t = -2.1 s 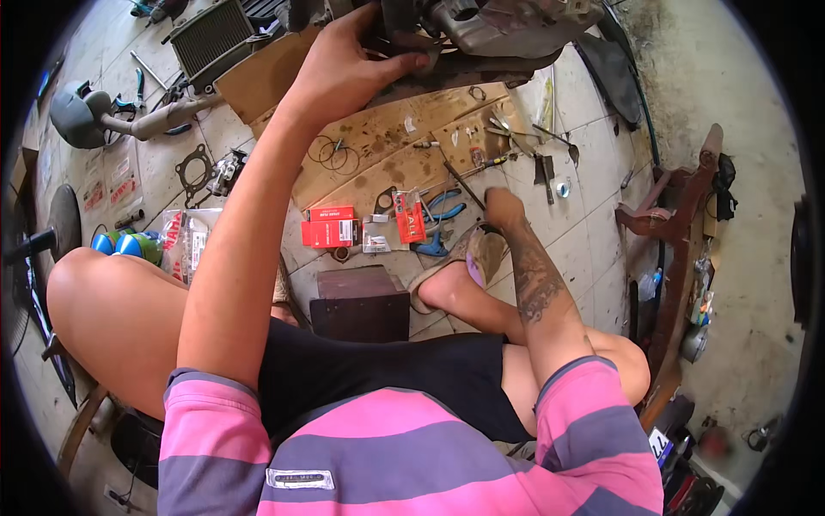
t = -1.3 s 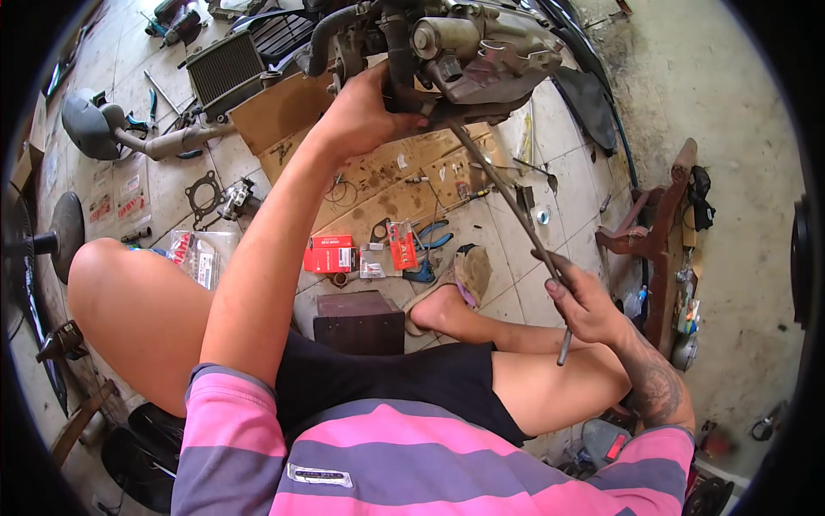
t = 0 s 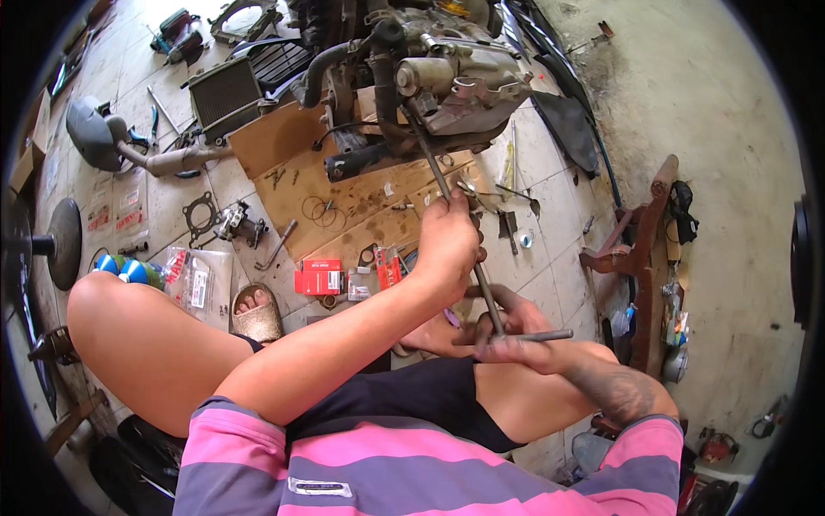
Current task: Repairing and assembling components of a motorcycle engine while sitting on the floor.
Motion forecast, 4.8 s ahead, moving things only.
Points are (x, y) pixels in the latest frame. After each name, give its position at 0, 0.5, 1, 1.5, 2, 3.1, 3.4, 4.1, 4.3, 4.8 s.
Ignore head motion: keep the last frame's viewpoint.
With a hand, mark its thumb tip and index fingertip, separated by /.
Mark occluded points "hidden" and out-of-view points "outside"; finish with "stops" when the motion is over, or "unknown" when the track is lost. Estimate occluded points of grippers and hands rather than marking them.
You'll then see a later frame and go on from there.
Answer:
long metal T-handle socket wrench: (459, 222) (460, 222) (469, 249) (458, 217) (465, 218) (465, 213) (464, 208) (472, 217) (474, 214) (478, 208)
left hand: (457, 189)/(472, 211) (450, 176)/(465, 197) (560, 339)/(527, 337) (413, 160)/(390, 153) (405, 127)/(391, 120) (419, 132)/(405, 121) (414, 139)/(404, 116) (390, 144)/(391, 108) (392, 153)/(388, 122) (388, 148)/(394, 108)
right hand: (490, 352)/(462, 300) (480, 314)/(471, 310) (440, 333)/(432, 317) (478, 318)/(494, 290) (485, 292)/(487, 306) (485, 290)/(491, 291) (482, 266)/(478, 294) (491, 287)/(493, 287) (480, 283)/(489, 295) (486, 283)/(497, 293)

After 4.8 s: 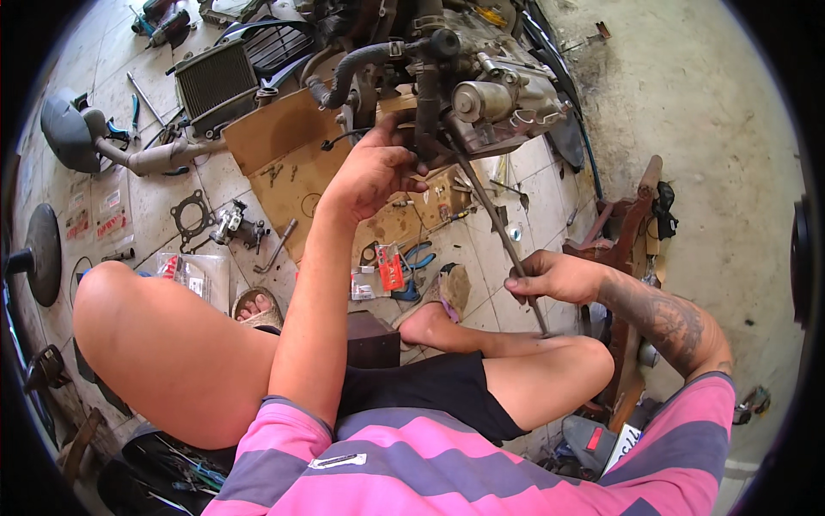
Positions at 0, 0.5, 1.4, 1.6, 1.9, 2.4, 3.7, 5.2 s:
long metal T-handle socket wrench: (495, 219) (493, 225) (498, 243) (504, 270) (495, 254) (491, 247) (483, 250) (492, 246)
left hand: (415, 158)/(418, 113) (413, 153)/(414, 113) (438, 143)/(423, 125) (433, 158)/(422, 124) (434, 151)/(416, 131) (431, 147)/(418, 126) (432, 144)/(421, 125) (445, 141)/(413, 107)
right hand: (504, 293)/(509, 298) (502, 260)/(484, 238) (477, 200)/(458, 168) (487, 225)/(471, 187) (473, 211)/(462, 168) (468, 204)/(455, 161) (460, 175)/(455, 185) (480, 170)/(466, 186)

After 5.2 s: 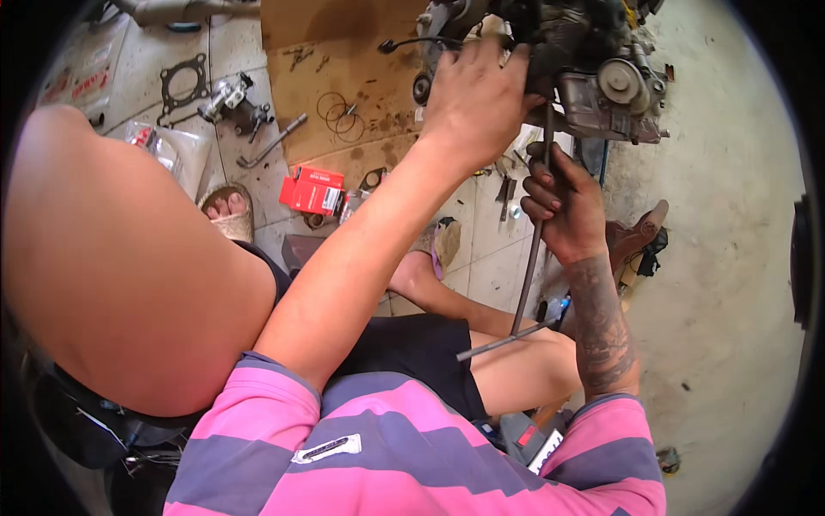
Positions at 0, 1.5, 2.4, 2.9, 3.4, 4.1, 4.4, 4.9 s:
long metal T-handle socket wrench: (539, 226) (533, 219) (539, 225) (534, 216) (534, 206) (529, 215) (529, 207) (537, 229)
left hand: (535, 97)/(520, 46) (547, 270)/(548, 278) (553, 255)/(554, 267) (560, 240)/(559, 253) (554, 231)/(554, 240) (548, 230)/(547, 238) (553, 220)/(541, 241) (501, 100)/(499, 36)
right hand: (558, 144)/(537, 152) (550, 142)/(523, 145) (518, 360)/(505, 332) (487, 361)/(485, 335) (539, 314)/(517, 328) (529, 328)/(509, 333) (520, 319)/(535, 313) (527, 311)/(539, 279)

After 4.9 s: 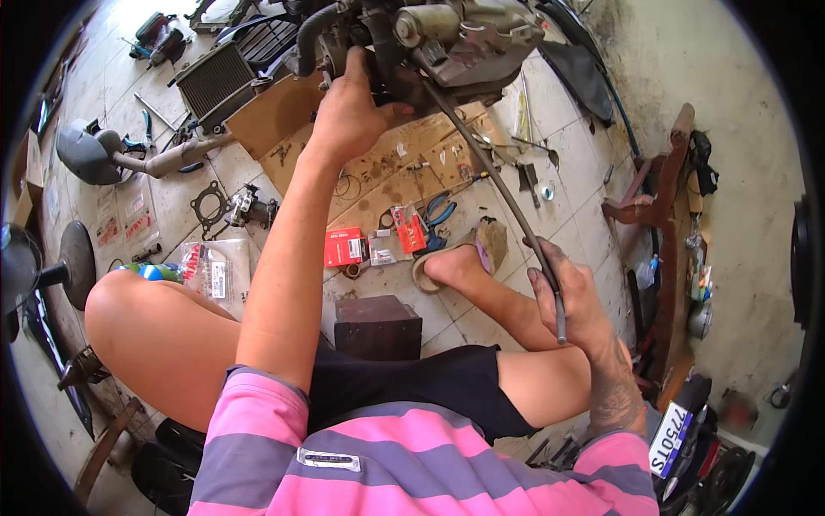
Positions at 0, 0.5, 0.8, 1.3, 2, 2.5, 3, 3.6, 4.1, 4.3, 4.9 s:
long metal T-handle socket wrench: (505, 193) (504, 200) (495, 192) (498, 175) (507, 178) (493, 191) (490, 199) (433, 245) (394, 247) stops
left hand: (410, 107)/(373, 63) (410, 101)/(389, 57) (413, 105)/(393, 66) (427, 95)/(396, 71) (408, 89)/(380, 60) (414, 74)/(382, 59) (404, 74)/(369, 69) (400, 69)/(390, 62) (405, 65)/(397, 68) stops
right hand: (537, 277)/(533, 240) (526, 276)/(530, 238) (553, 256)/(511, 252) (530, 276)/(535, 250) (534, 287)/(533, 265) (525, 281)/(529, 249) (516, 289)/(525, 246) (470, 200)/(480, 214) (444, 94)/(431, 91) (451, 77)/(429, 69) (446, 79)/(439, 69)

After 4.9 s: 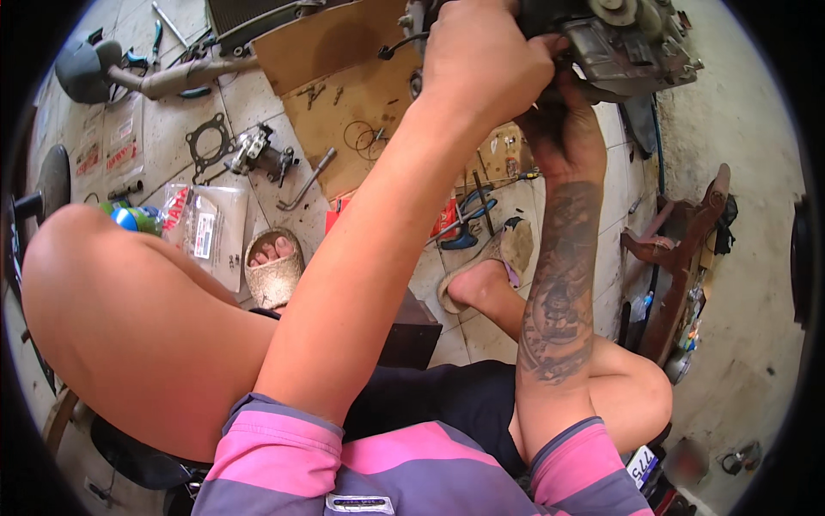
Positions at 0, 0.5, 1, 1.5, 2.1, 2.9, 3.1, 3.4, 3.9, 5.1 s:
left hand: (555, 37)/(531, 30) (544, 35)/(522, 30) (540, 32)/(512, 22) (534, 29)/(500, 12) (517, 25)/(484, 23) (500, 83)/(498, 16) (504, 79)/(502, 22) (495, 72)/(490, 13) (506, 86)/(501, 26) (536, 13)/(520, 8)
right hand: (567, 69)/(550, 53) (523, 80)/(543, 65) (508, 63)/(519, 54) (533, 70)/(516, 54) (553, 77)/(526, 50) (548, 63)/(512, 48) (551, 65)/(511, 48) (555, 72)/(536, 67) (555, 68)/(543, 55) (542, 70)/(536, 50)

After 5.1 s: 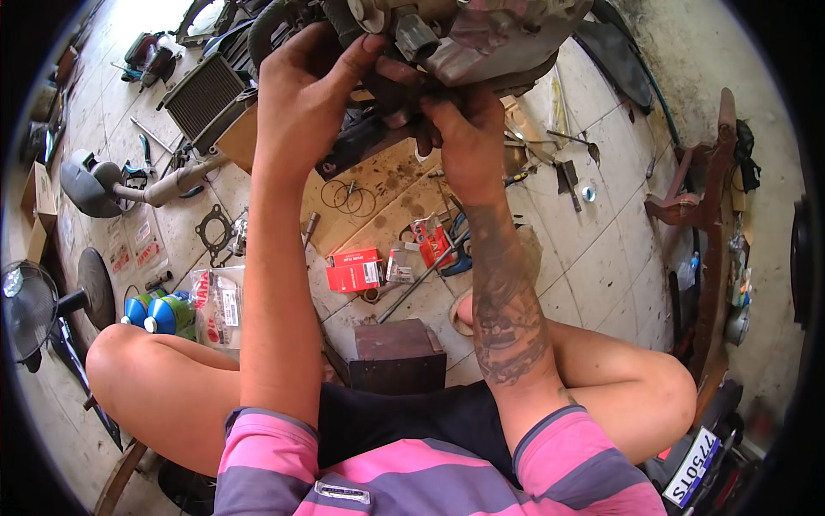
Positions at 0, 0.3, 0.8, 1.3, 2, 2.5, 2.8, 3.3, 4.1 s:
left hand: (374, 45)/(373, 41) (354, 37)/(368, 34) (376, 91)/(376, 64) (403, 71)/(379, 75) (407, 54)/(392, 59) (399, 67)/(368, 70) (354, 80)/(363, 68) (394, 105)/(388, 52) (411, 100)/(387, 59)
right hand: (419, 93)/(415, 72) (388, 117)/(414, 62) (391, 112)/(419, 79) (423, 89)/(425, 81) (426, 74)/(429, 52) (406, 98)/(422, 71) (398, 110)/(423, 74) (408, 103)/(448, 74) (421, 104)/(444, 77)

